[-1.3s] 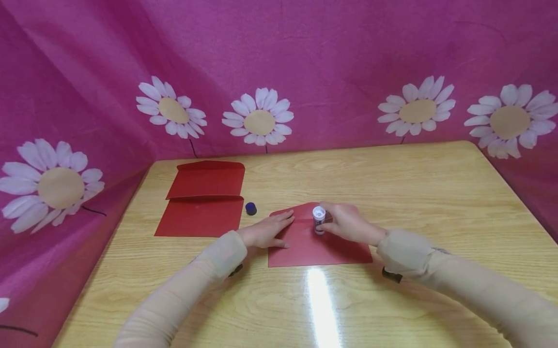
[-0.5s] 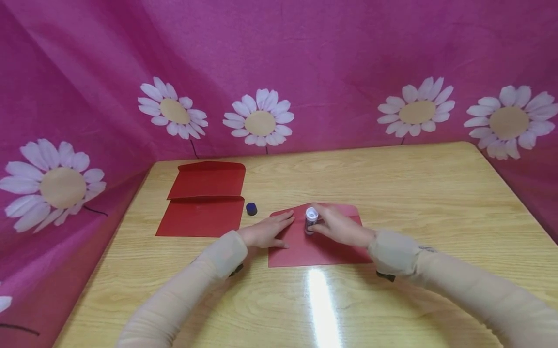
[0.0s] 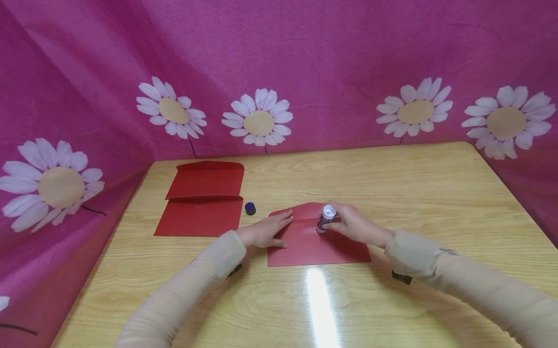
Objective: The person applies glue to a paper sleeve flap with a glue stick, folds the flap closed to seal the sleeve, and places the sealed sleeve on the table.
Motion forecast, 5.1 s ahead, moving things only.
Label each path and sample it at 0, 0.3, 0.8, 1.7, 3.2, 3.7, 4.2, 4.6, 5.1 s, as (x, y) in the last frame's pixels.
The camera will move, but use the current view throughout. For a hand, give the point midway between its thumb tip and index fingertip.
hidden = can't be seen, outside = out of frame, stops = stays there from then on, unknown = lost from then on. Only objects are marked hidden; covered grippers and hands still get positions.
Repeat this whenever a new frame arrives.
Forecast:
glue stick: (325, 218) (333, 223) (331, 227) (364, 205) (402, 199) stops
right hand: (324, 220) (337, 223) (342, 216) (364, 208) (399, 198) (398, 200) (403, 198) (388, 200) (353, 208)

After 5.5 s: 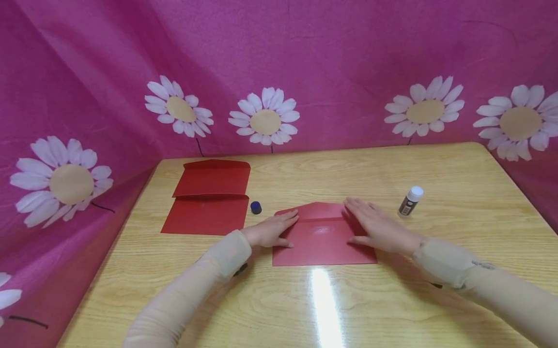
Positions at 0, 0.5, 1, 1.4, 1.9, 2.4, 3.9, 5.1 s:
right hand: (347, 218) (343, 219) (341, 219) (341, 223) (341, 229) (341, 231) (317, 241) (327, 244)

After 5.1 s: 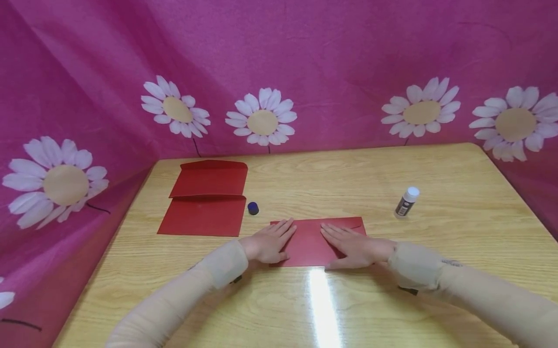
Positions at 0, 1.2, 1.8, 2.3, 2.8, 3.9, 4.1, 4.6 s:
red paper envelope: (318, 242) (318, 241) (318, 242) (318, 241) (318, 241) (318, 241) (319, 241) (319, 224)
right hand: (324, 244) (318, 247) (305, 246) unknown

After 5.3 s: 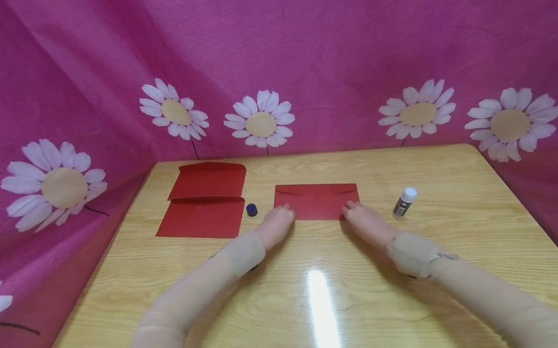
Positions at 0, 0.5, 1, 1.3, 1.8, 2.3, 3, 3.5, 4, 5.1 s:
red paper envelope: (316, 202) (316, 188) (315, 179) (314, 175) stops
left hand: (293, 217) (293, 208) (296, 196) (297, 192) (299, 190) (308, 193) (276, 197) (238, 193) (207, 192) (194, 200)
right hand: (347, 214) (342, 206) (338, 198) (339, 197) (333, 186) (333, 187) (348, 209) (361, 227) (367, 233) (369, 237)

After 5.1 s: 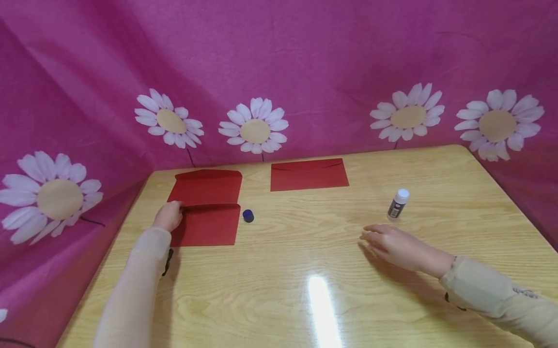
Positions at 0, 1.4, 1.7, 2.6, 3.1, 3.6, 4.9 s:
red paper envelope: (199, 225) (219, 225) (238, 223) (286, 222) (303, 230) (309, 235) (314, 237)
left hand: (191, 207) (204, 205) (221, 202) (272, 200) (288, 206) (293, 212) (292, 228)
right hand: (363, 239) (363, 240) (362, 240) (361, 240) (360, 240) (357, 240) (343, 232)

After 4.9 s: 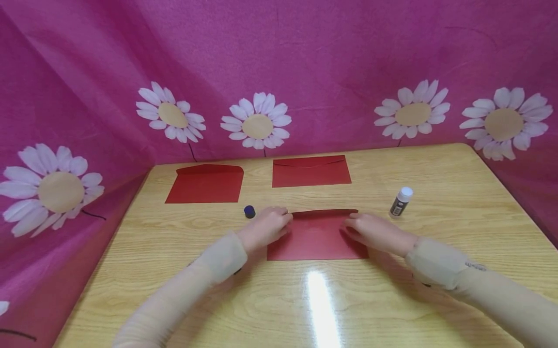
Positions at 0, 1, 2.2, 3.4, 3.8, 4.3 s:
right hand: (345, 229) (340, 223) (341, 223) (388, 218) (398, 210) (392, 202)

